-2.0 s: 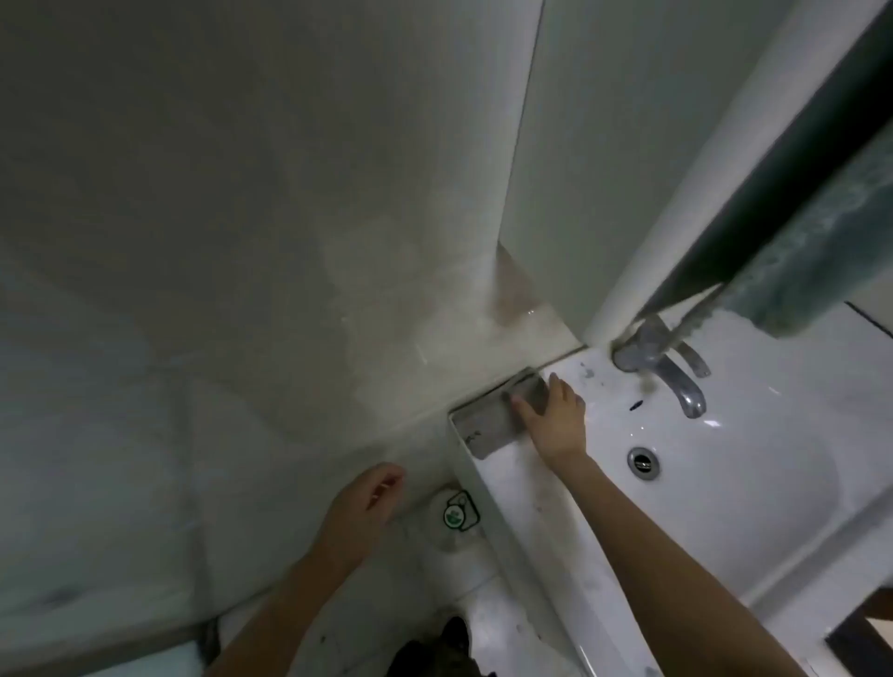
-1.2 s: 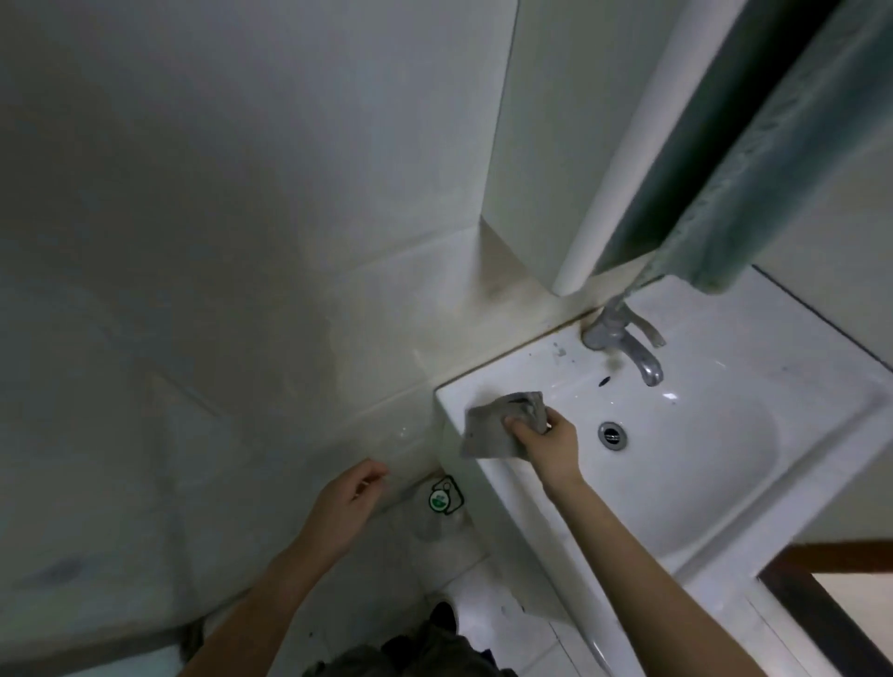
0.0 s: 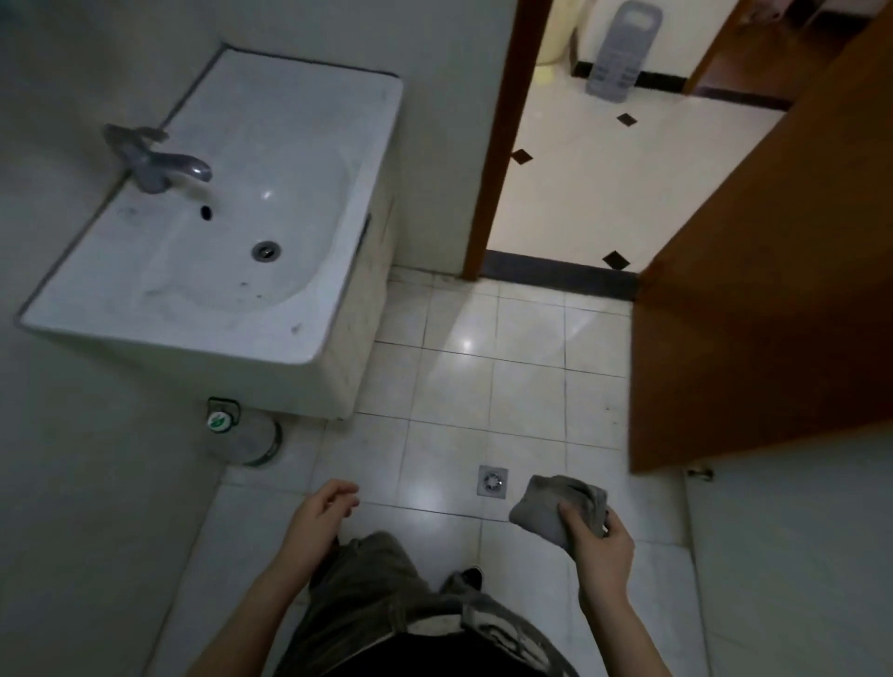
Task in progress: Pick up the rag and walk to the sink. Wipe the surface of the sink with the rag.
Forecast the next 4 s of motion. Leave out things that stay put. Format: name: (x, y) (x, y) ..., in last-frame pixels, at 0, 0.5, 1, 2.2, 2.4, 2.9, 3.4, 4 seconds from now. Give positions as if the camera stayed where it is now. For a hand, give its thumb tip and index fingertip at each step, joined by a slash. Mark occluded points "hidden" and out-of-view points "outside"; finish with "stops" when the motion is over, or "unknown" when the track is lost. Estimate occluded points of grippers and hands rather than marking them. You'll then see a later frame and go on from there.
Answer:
gray folded rag: (558, 508) (612, 349) (659, 206) (414, 59) (371, 28) (298, 87) (284, 104) (285, 92)
left hand: (349, 500)/(361, 499) (416, 420)/(426, 420) (509, 220)/(517, 221) (371, 175)/(373, 175) (329, 140)/(329, 137) (307, 136)/(291, 156) (318, 133)/(293, 151) (318, 133)/(291, 148)
right hand: (564, 503)/(577, 495) (616, 349)/(623, 342) (662, 206)/(663, 205) (414, 64)/(409, 61) (373, 32)/(366, 29) (320, 105)/(304, 103) (279, 122)/(267, 106) (284, 105)/(272, 95)

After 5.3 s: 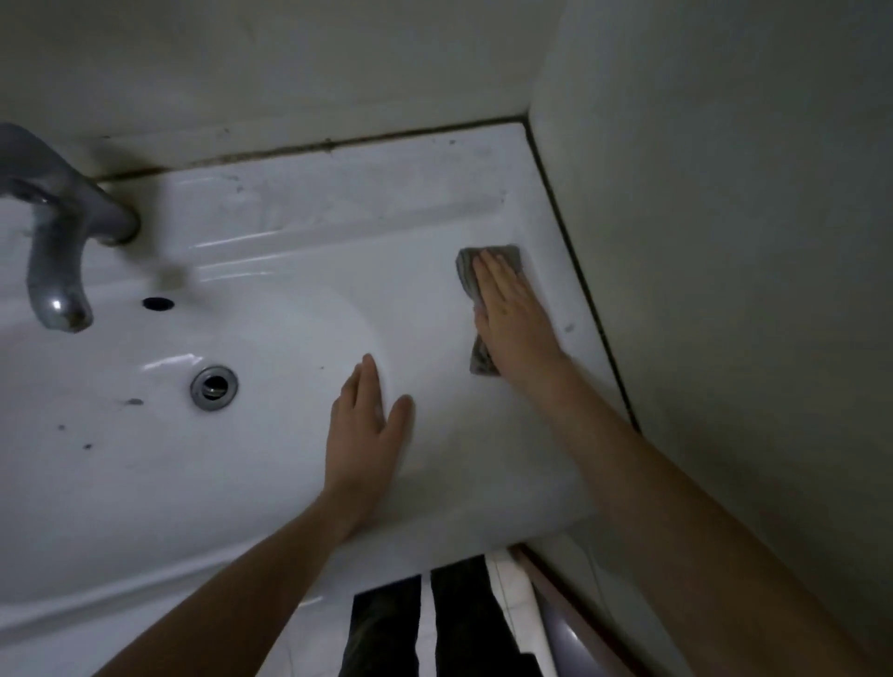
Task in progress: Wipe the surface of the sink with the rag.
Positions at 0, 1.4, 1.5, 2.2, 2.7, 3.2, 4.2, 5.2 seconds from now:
gray folded rag: (487, 303) (482, 402) (417, 405) (433, 335) (420, 331) (573, 381) (308, 189) (192, 219)
left hand: (402, 396)/(365, 355) (375, 406)/(368, 361) (374, 406)/(369, 362) (400, 391)/(362, 356) (398, 394)/(362, 356) (402, 397)/(368, 358) (402, 395)/(369, 347) (401, 389)/(359, 344)
right hand: (485, 304)/(486, 266) (455, 428)/(490, 370) (393, 434)/(423, 385) (404, 340)/(424, 293) (421, 341)/(409, 297) (565, 378)/(580, 334) (297, 193)/(297, 163) (212, 273)/(155, 194)

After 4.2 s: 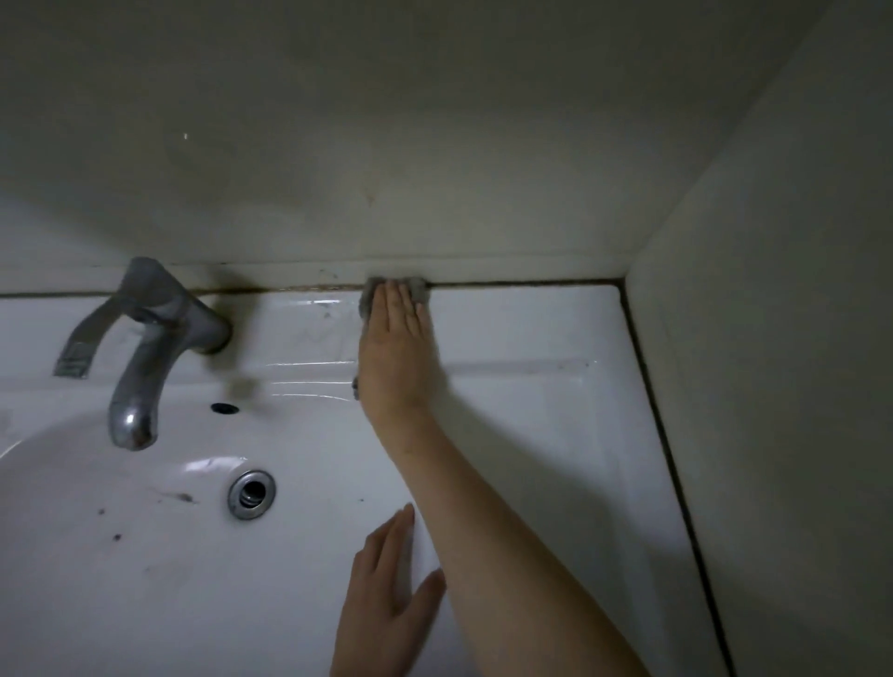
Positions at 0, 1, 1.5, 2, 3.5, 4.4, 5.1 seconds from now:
gray folded rag: (389, 324) (277, 335) (375, 398) (506, 326) (438, 334) outside outside
right hand: (378, 330)/(385, 298) (281, 388)/(252, 311) (383, 362)/(367, 337) (493, 323)/(499, 297) (431, 350)/(431, 317) outside outside

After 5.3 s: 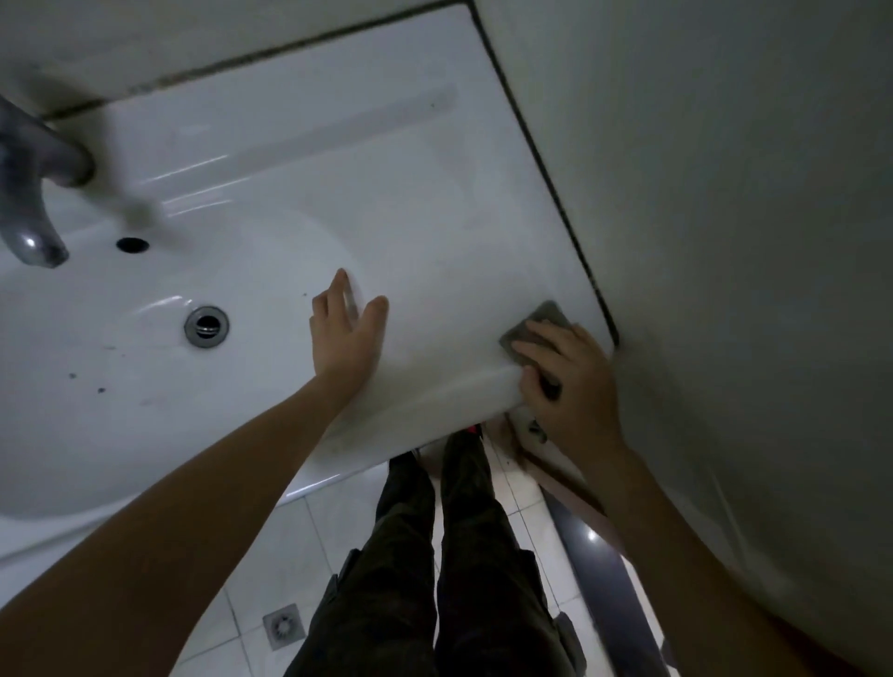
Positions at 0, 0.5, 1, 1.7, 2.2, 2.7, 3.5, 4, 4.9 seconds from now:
gray folded rag: (539, 352) (488, 364) (392, 404) (274, 456) (203, 480) (327, 434) (90, 526) outside outside
left hand: (379, 300)/(342, 271) (378, 299)/(341, 271) (310, 306)/(320, 298) (76, 519)/(91, 529) (79, 521)/(89, 529) (78, 521)/(83, 537) outside outside outside
right hand: (536, 361)/(524, 340) (472, 377)/(474, 350) (382, 420)/(386, 392) (266, 467)/(273, 449) (175, 487)/(190, 481) (324, 429)/(330, 439) (68, 530)/(102, 518) outside outside

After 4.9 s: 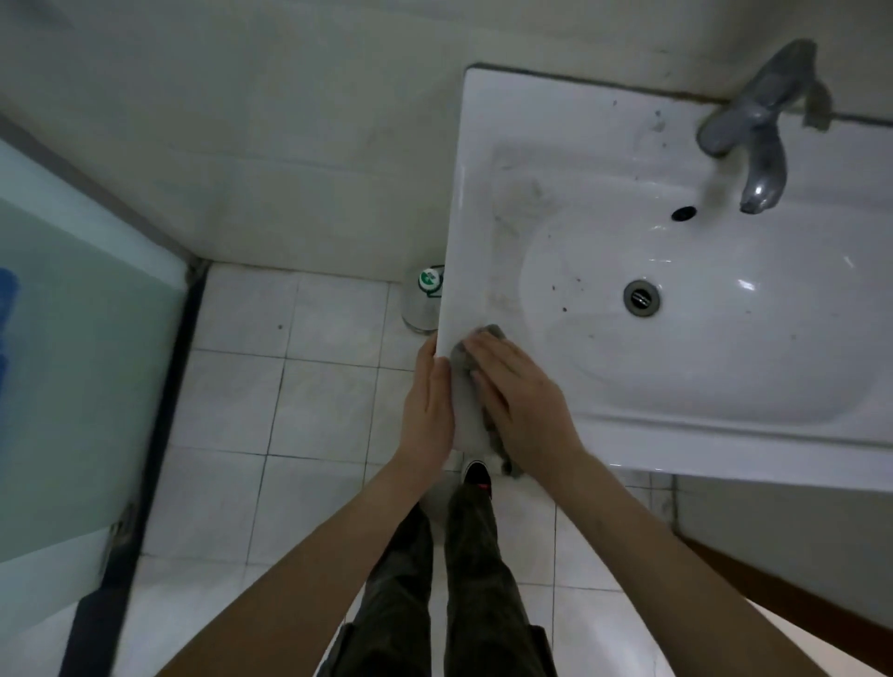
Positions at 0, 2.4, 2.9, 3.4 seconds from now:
gray folded rag: (487, 388) hidden hidden (459, 123)

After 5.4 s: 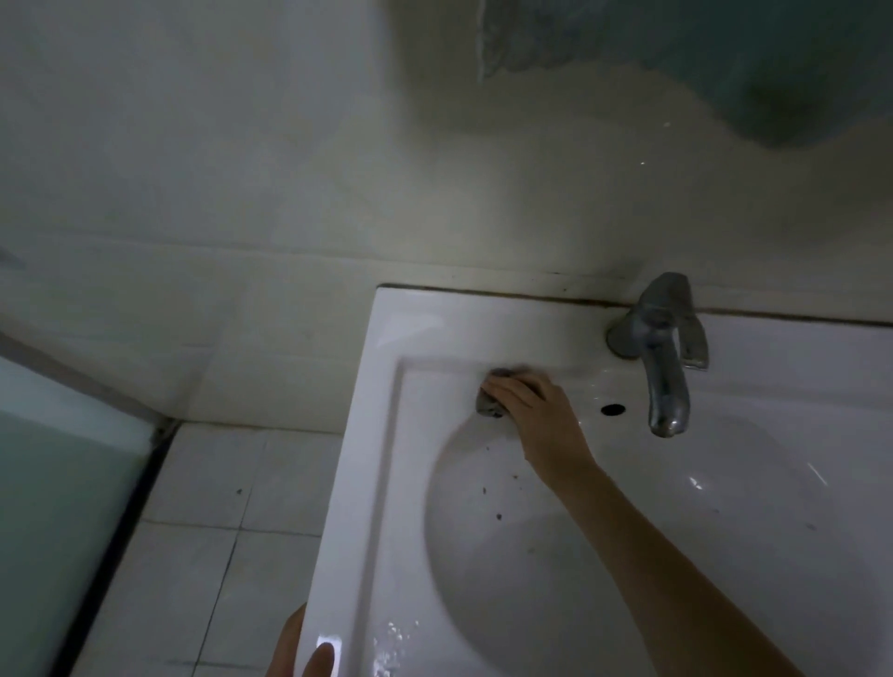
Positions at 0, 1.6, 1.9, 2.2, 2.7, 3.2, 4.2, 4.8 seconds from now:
gray folded rag: hidden (403, 472) (446, 645) (469, 666) outside outside outside outside

